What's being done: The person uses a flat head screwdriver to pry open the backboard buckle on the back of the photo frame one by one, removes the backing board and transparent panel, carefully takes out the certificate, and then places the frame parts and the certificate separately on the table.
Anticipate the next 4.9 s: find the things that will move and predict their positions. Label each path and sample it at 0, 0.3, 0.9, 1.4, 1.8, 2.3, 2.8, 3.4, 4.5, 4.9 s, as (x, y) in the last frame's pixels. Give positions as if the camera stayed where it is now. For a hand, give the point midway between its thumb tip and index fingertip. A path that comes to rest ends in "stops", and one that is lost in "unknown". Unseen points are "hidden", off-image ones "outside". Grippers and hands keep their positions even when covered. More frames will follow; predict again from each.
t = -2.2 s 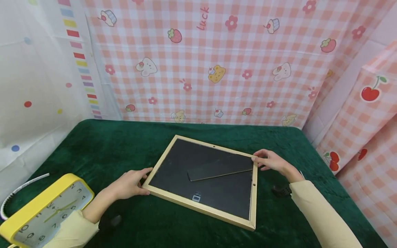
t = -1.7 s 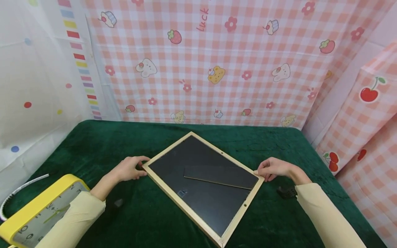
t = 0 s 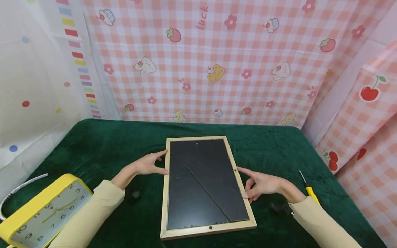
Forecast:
yellow-handled screwdriver: (310, 191) (310, 191) (310, 191) (310, 191) (313, 192) (311, 191) (307, 177) (283, 163) (219, 140) (205, 143)
right hand: (236, 177) (237, 178) (268, 172) (296, 179) (305, 185) (305, 187) (304, 171) (286, 156) (226, 132) (210, 134)

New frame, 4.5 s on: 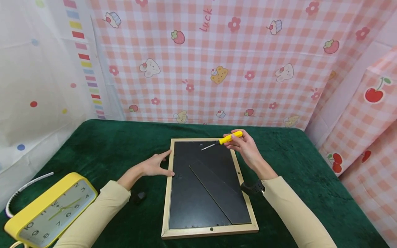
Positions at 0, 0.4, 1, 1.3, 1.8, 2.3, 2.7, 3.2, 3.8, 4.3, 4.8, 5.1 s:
yellow-handled screwdriver: (223, 141) (209, 143) (195, 146) (193, 148) (194, 147) (194, 148) (194, 148) (193, 147) (191, 146) (188, 144) (185, 141) (181, 141)
right hand: (229, 132) (213, 135) (200, 140) (199, 141) (199, 140) (200, 141) (200, 142) (198, 141) (196, 139) (192, 137) (186, 135) (181, 134)

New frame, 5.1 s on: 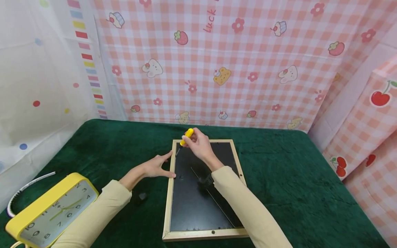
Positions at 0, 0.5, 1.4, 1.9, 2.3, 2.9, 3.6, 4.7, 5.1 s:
yellow-handled screwdriver: (184, 142) (178, 142) (176, 142) (186, 138) (202, 137) (237, 143) (232, 144) (258, 159) (268, 170)
left hand: (175, 160) (175, 160) (175, 160) (175, 160) (175, 160) (174, 179) (177, 213) (161, 183) (157, 174)
right hand: (184, 135) (176, 136) (174, 136) (185, 130) (205, 129) (240, 135) (233, 137) (256, 150) (266, 159)

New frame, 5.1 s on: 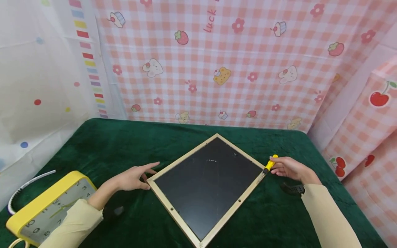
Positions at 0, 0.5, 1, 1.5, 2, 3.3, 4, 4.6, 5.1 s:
yellow-handled screwdriver: (267, 169) (263, 162) (272, 179) (274, 197) (272, 180) (188, 179) stops
left hand: (157, 173) (161, 173) (164, 162) (167, 152) (168, 154) (166, 155) stops
right hand: (265, 159) (261, 153) (267, 168) (265, 181) (266, 167) (193, 172) stops

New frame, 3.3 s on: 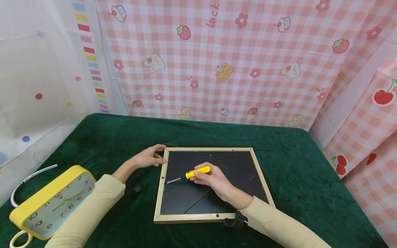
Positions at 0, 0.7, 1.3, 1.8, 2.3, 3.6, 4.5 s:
yellow-handled screwdriver: (189, 175) (188, 176) (187, 177) (187, 176) (187, 176) (182, 174) (178, 171)
right hand: (194, 169) (193, 171) (192, 171) (191, 169) (190, 169) (182, 168) (176, 164)

